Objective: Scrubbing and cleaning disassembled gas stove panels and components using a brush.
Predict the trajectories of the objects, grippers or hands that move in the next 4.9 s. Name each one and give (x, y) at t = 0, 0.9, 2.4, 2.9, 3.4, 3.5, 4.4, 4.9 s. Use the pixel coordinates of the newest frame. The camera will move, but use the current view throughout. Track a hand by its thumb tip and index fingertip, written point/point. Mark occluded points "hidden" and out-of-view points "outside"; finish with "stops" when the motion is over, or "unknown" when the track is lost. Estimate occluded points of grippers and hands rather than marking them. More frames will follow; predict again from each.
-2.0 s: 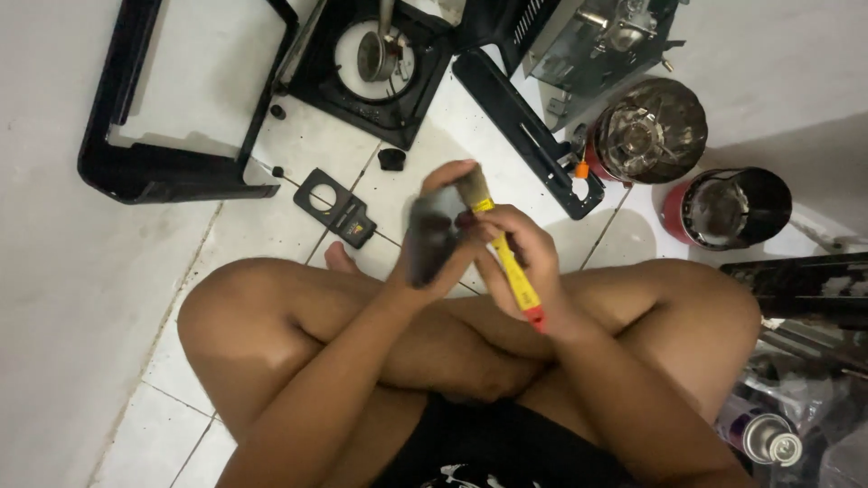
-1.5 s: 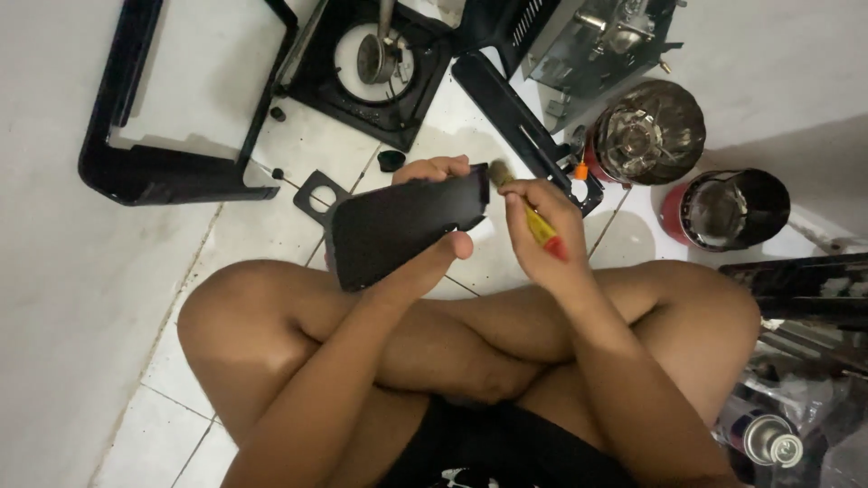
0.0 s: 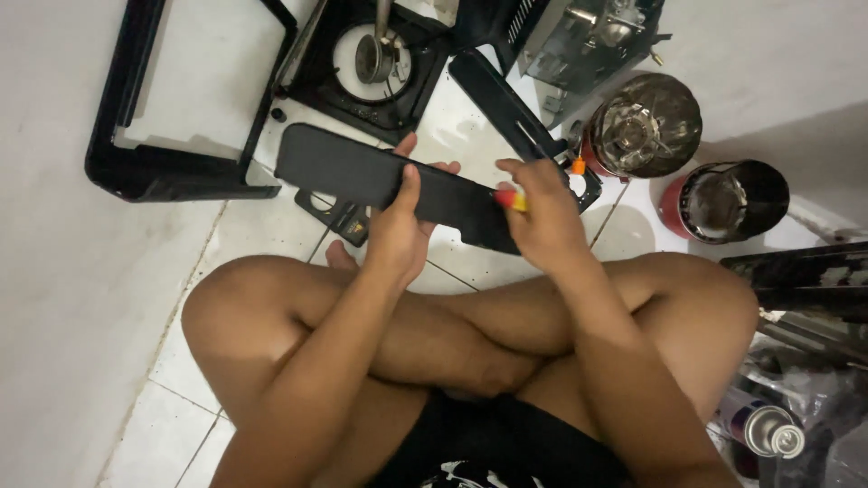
long flat black panel: (400, 187) (463, 252) (419, 243) stops
yellow paintbrush with red tip: (515, 201) (514, 208) (485, 213) (485, 213) (485, 213) (485, 213) hidden hidden
round black control knob: (392, 163) (392, 163) (390, 145) (414, 146) (411, 146) (400, 144) (395, 143) (386, 139)
grey metal plate with gas valve: (590, 46) (590, 46) (590, 46) (633, 63) (522, 132) (486, 149) (446, 194) (429, 204)
left hand: (407, 166)/(410, 139) (384, 176)/(346, 176) (396, 159)/(381, 145) (427, 159)/(410, 139) (418, 160)/(403, 135) (405, 161)/(388, 138) (415, 154)/(401, 126) (403, 154)/(394, 125)
right hand: (504, 193)/(496, 166) (521, 217)/(515, 210) (576, 81)/(646, 64) (648, 93)/(656, 75) (554, 137)/(549, 139) (518, 147)/(518, 158) (464, 199)/(463, 174) (461, 191)/(456, 186)

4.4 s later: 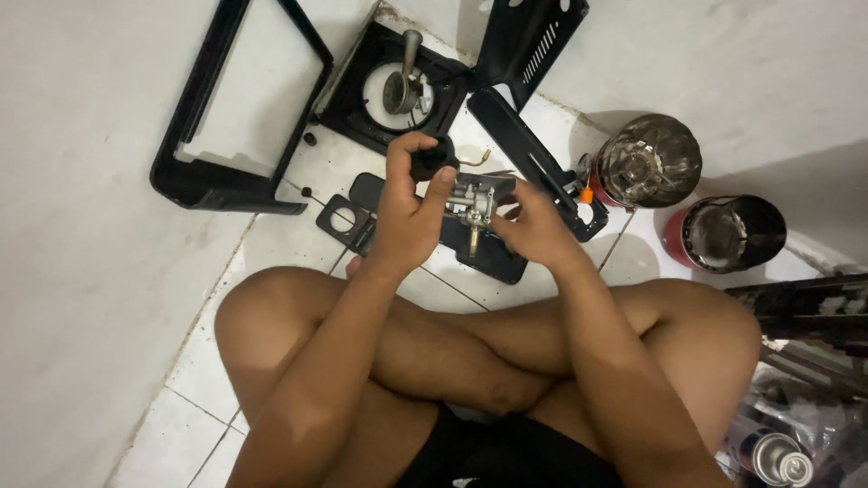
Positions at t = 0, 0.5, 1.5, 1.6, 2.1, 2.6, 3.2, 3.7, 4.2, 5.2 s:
long flat black panel: (452, 236) (452, 236) (452, 236) (452, 236) (452, 236) (452, 236) (435, 198) (438, 191) (437, 189) (395, 147)
yellow paintbrush with red tip: hidden hidden (507, 215) (504, 211) (474, 179) (499, 146) stops
round black control knob: (433, 157) (425, 154) (454, 139) (462, 143) (454, 145) hidden hidden hidden hidden (479, 193)
grey metal plate with gas valve: (472, 205) (456, 213) (481, 204) (489, 207) (515, 224) (569, 156) (622, 137) (579, 151) (574, 177) (480, 231)
left hand: (448, 168)/(437, 145) (436, 169)/(431, 145) (476, 154)/(460, 133) (482, 160)/(465, 136) (476, 159)/(456, 133) (448, 237)/(440, 223) (507, 282)/(495, 275) (502, 260)/(493, 246) (495, 237)/(489, 218) (496, 211)/(487, 178)
right hand: (485, 215)/(485, 193) (482, 207)/(478, 203) (514, 230)/(522, 217) (495, 236)/(499, 210) (508, 219)/(508, 206) (580, 183)/(573, 196) (620, 167)/(605, 170) (587, 183)/(573, 184) (573, 198)/(561, 193) (500, 228)/(498, 237)

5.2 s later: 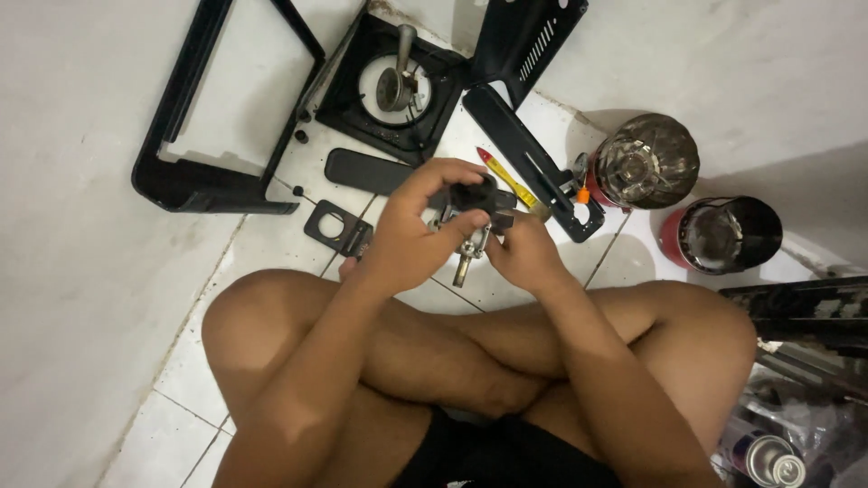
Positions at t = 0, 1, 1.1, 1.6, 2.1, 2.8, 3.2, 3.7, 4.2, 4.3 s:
round black control knob: (472, 198) (488, 209) (488, 210) (487, 210) (501, 208) (584, 167) (563, 178) (479, 227) stops
grey metal plate with gas valve: (472, 235) (453, 217) (452, 219) (449, 218) (449, 227) (473, 220) (483, 205) (472, 205) stops
left hand: (489, 217)/(480, 183) (498, 244)/(471, 206) (500, 247)/(470, 211) (499, 219)/(472, 219) (500, 234)/(486, 215) (483, 256)/(487, 194) (495, 236)/(498, 176) (491, 255)/(499, 184) (503, 281)/(499, 182) (501, 281)/(500, 182)
right hand: (492, 230)/(490, 238) (496, 233)/(506, 186) (494, 237)/(507, 187) (490, 241)/(502, 183) (503, 233)/(505, 185) (616, 170)/(555, 160) (594, 195)/(550, 162) (486, 245)/(478, 204) stops

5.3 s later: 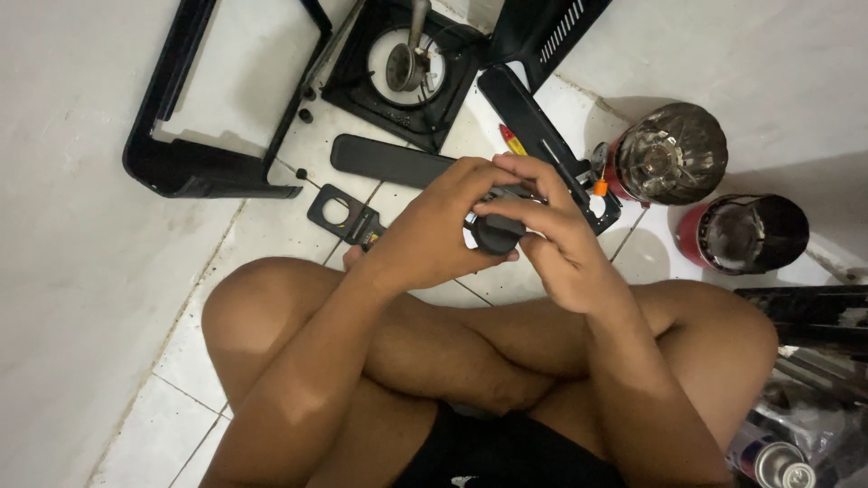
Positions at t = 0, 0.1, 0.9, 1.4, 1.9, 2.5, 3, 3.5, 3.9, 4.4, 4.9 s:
grey metal plate with gas valve: (496, 197) (497, 197) (493, 197) (492, 206) (503, 209) (487, 219) (490, 217) (491, 207) (481, 203) (472, 200) (474, 201)
left hand: (508, 257)/(518, 183) (509, 259)/(517, 184) (494, 262)/(518, 185) (491, 257)/(514, 180) (497, 264)/(523, 187) (490, 286)/(518, 218) (509, 263)/(513, 221) (493, 306)/(496, 164) (501, 247)/(490, 159) (485, 239)/(479, 174) (492, 239)/(482, 177)
right hand: (523, 232)/(474, 208) (514, 241)/(473, 209) (499, 246)/(474, 219) (482, 245)/(497, 204) (463, 248)/(522, 228) (471, 253)/(525, 227) (469, 241)/(524, 227) (461, 256)/(512, 215) (471, 249)/(508, 202) (475, 236)/(505, 201) (488, 231)/(507, 195)

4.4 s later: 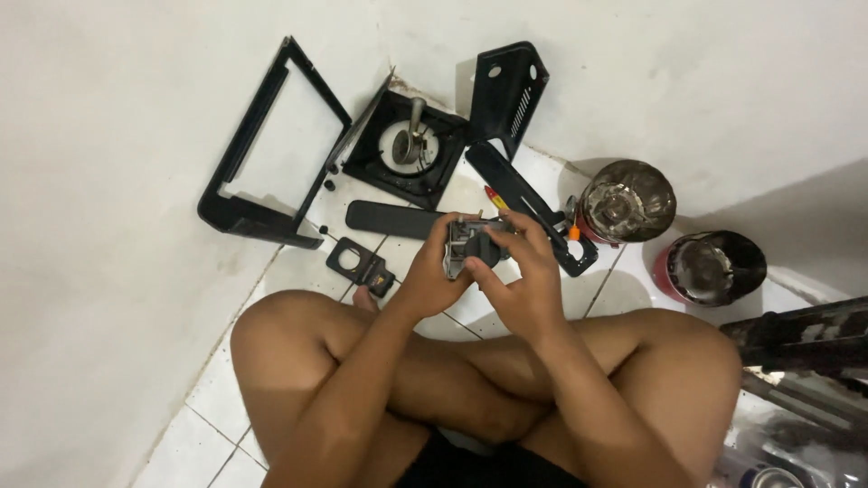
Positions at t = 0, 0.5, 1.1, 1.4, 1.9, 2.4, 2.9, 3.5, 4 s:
right hand: (466, 260)/(487, 232) (474, 254)/(486, 227) (483, 252)/(474, 229) (484, 252)/(473, 228) (482, 252)/(469, 227) stops

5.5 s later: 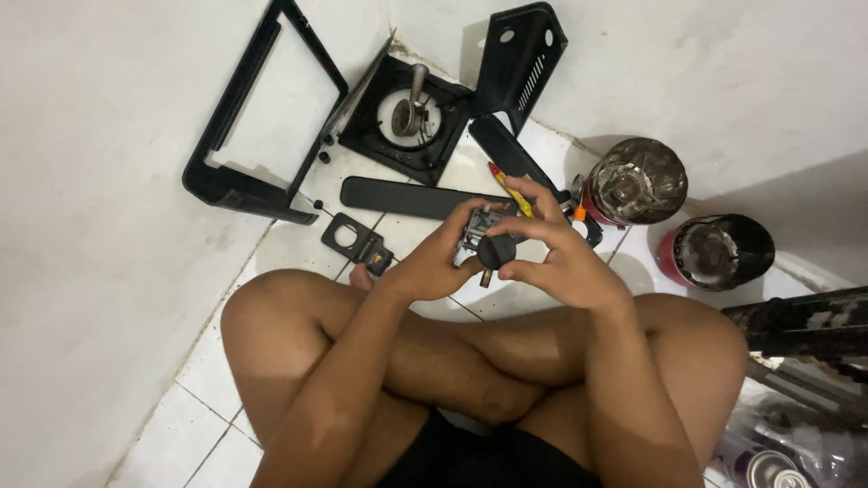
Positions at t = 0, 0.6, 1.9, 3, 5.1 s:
round black control knob: (496, 251) (503, 239) (487, 229) (487, 224) (487, 220)
grey metal plate with gas valve: (481, 225) (490, 217) (470, 215) stops
left hand: (491, 261)/(495, 205) (484, 246)/(489, 198) (485, 244)/(476, 183) (483, 240)/(473, 183) unknown
right hand: (495, 277)/(488, 234) (470, 225)/(522, 241) (503, 219)/(480, 215) (500, 228)/(483, 197) (485, 228)/(484, 211)

